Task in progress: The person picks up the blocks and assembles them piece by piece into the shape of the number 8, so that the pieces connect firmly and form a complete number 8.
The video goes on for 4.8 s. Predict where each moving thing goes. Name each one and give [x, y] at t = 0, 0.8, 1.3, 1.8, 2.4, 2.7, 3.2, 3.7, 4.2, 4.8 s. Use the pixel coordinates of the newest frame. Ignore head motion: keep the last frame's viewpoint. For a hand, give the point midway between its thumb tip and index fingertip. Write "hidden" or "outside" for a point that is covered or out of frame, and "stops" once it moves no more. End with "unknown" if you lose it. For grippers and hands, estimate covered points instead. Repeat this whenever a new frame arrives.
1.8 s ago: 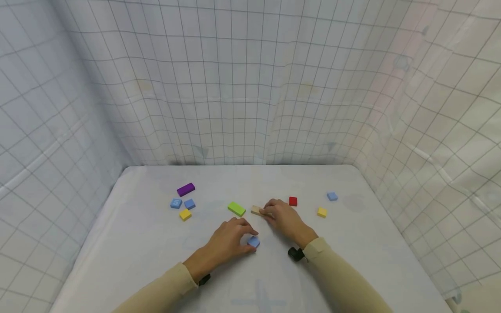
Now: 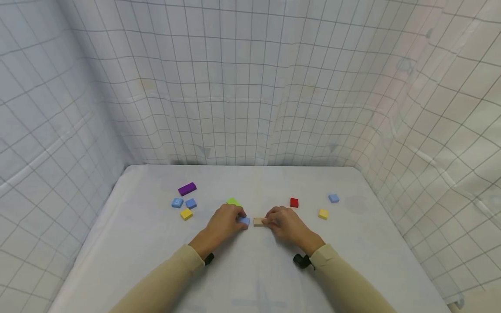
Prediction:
left hand: [239, 222] [237, 218] [237, 217] [238, 217] [236, 217] [238, 217] [237, 216] [235, 213] [219, 206] [194, 204]

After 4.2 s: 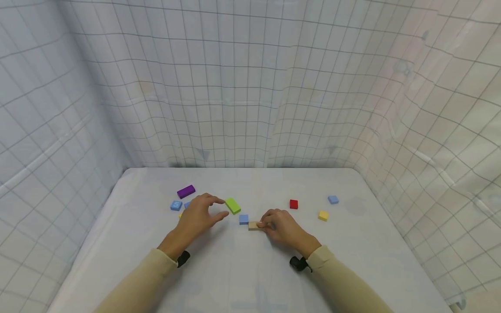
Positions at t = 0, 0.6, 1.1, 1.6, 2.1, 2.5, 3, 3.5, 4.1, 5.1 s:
yellow square block: [185, 216] [185, 216] [185, 216] [185, 215] [186, 216] [186, 215] [187, 216] [190, 218] [196, 221] [213, 226]
left hand: [218, 208] [193, 206] [182, 211] [181, 215] [181, 216] [180, 217] [182, 217] [185, 219] [190, 221] [208, 228]

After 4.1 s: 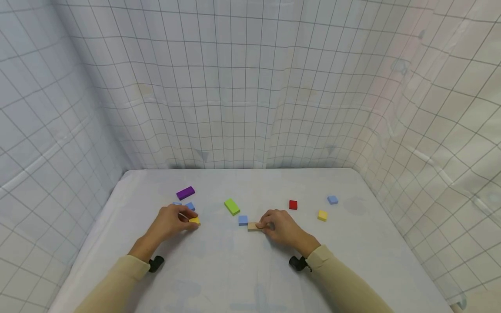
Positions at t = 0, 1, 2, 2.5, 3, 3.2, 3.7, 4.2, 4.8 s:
yellow square block: [195, 222] [213, 227] [229, 231] [235, 233] [240, 233] [241, 234] stops
left hand: [189, 222] [207, 229] [224, 232] [230, 234] [234, 235] stops

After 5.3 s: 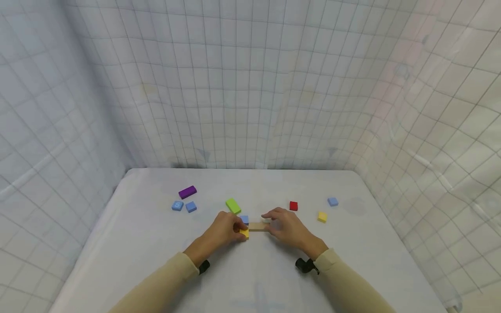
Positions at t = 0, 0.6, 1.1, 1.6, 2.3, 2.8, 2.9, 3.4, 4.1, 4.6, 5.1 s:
red square block: [294, 206] [294, 206] [294, 206] [292, 205] [288, 211] [284, 216] [283, 216] [280, 218] [277, 219] stops
right hand: [256, 222] [279, 202] [285, 205] [284, 208] [281, 214] [276, 218] [276, 218] [273, 220] [269, 221] stops

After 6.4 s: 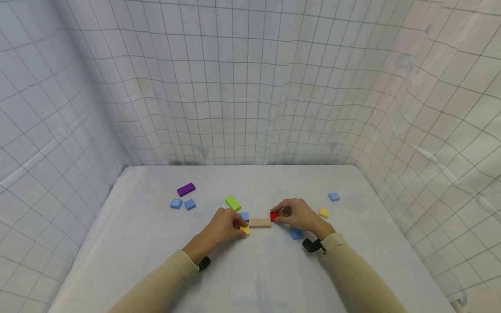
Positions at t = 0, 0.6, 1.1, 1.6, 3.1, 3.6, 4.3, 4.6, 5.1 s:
light blue square block: [297, 234] [297, 234] [297, 234] [297, 234] [295, 234] [292, 234] [286, 233] [283, 232] [280, 231]
right hand: [266, 217] [271, 217] [279, 224] [287, 232] [289, 236] [286, 235] [279, 234] [277, 234] [274, 233]

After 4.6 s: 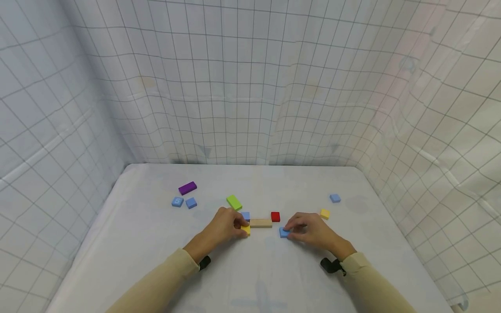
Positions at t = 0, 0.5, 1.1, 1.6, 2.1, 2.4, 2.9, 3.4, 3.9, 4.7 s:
right hand: [278, 234] [275, 233] [272, 233] [270, 232] [270, 233] [270, 233] [272, 232] [281, 228] [292, 221] [313, 214]

